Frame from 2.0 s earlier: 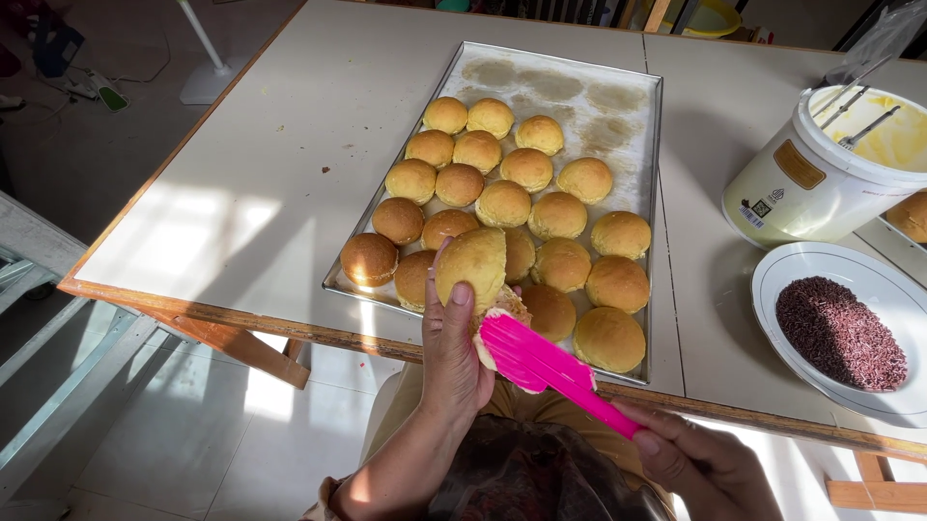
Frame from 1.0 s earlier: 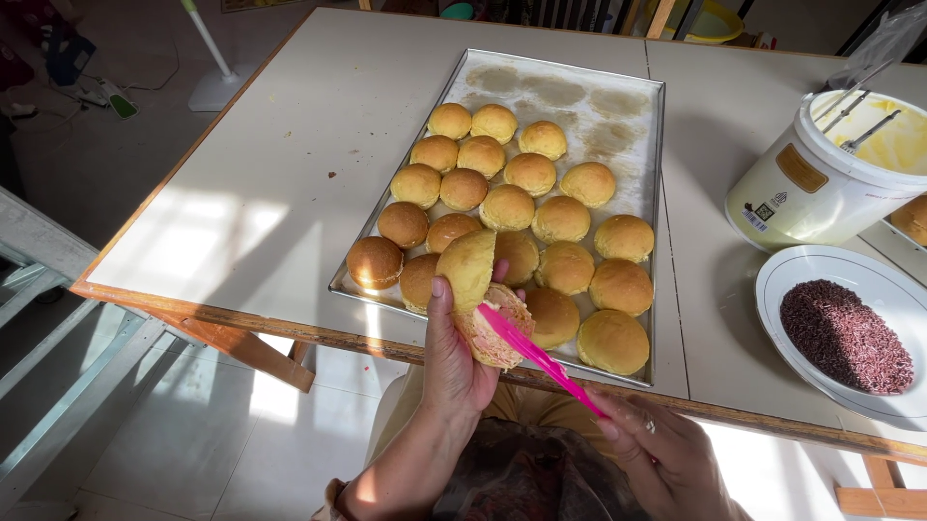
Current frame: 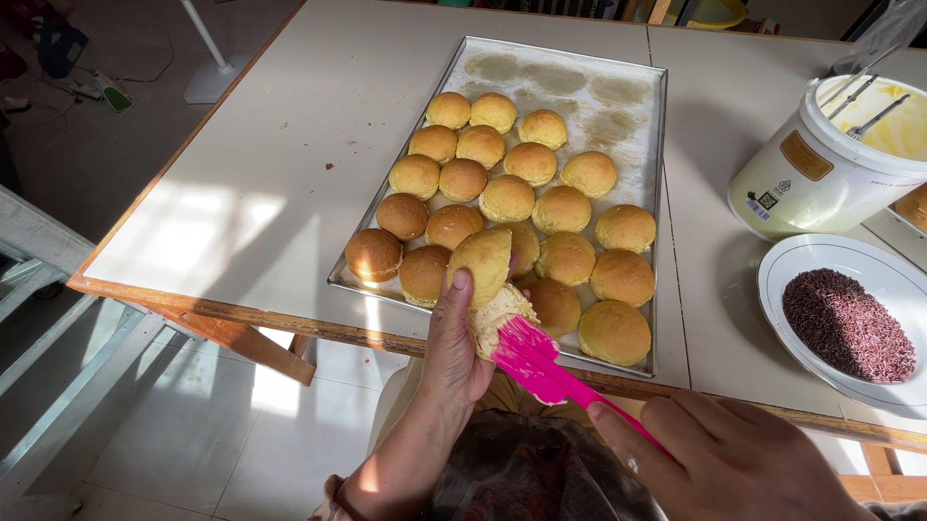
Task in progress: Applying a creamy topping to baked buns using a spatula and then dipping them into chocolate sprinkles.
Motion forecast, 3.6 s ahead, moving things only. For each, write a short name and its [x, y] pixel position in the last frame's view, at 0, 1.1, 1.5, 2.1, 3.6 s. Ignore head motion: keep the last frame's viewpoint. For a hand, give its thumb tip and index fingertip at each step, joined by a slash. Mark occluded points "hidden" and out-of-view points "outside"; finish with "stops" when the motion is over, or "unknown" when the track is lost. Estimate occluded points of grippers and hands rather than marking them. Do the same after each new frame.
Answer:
split golden bun: [487, 287] [472, 284] [472, 277] [482, 284] [537, 340]
pink spatula: [553, 375] [558, 370] [515, 351] [560, 352] outside
left hand: [460, 275]/[484, 248] [441, 272]/[458, 243] [436, 273]/[465, 244] [439, 268]/[449, 232] [512, 298]/[523, 292]
right hand: [633, 447]/[600, 401] [658, 452]/[609, 403] [590, 420]/[556, 381] [658, 435]/[608, 381] [773, 206]/[796, 170]

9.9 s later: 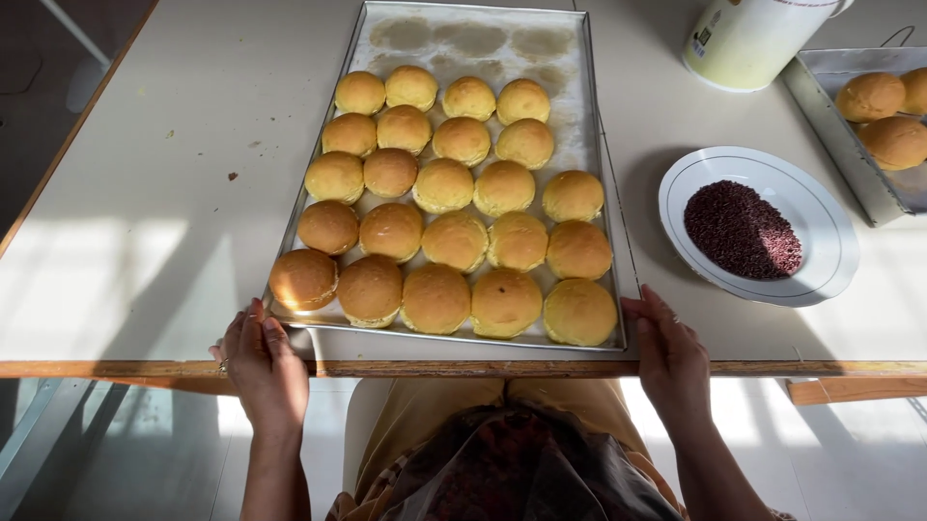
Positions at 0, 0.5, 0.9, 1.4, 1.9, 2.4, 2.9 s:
large baking tray of buns: [456, 172] [475, 176] stops
left hand: [267, 324]/[256, 300] [342, 365]/[292, 328] [743, 463]/[735, 355] [799, 376]/[837, 412] outside [795, 448]/[795, 506] [715, 472]/[735, 422]
right hand: [642, 325]/[643, 287] [723, 332]/[718, 302] [681, 409]/[678, 376] [774, 461]/[761, 456] outside/[813, 478] outside [896, 454]/[870, 404]

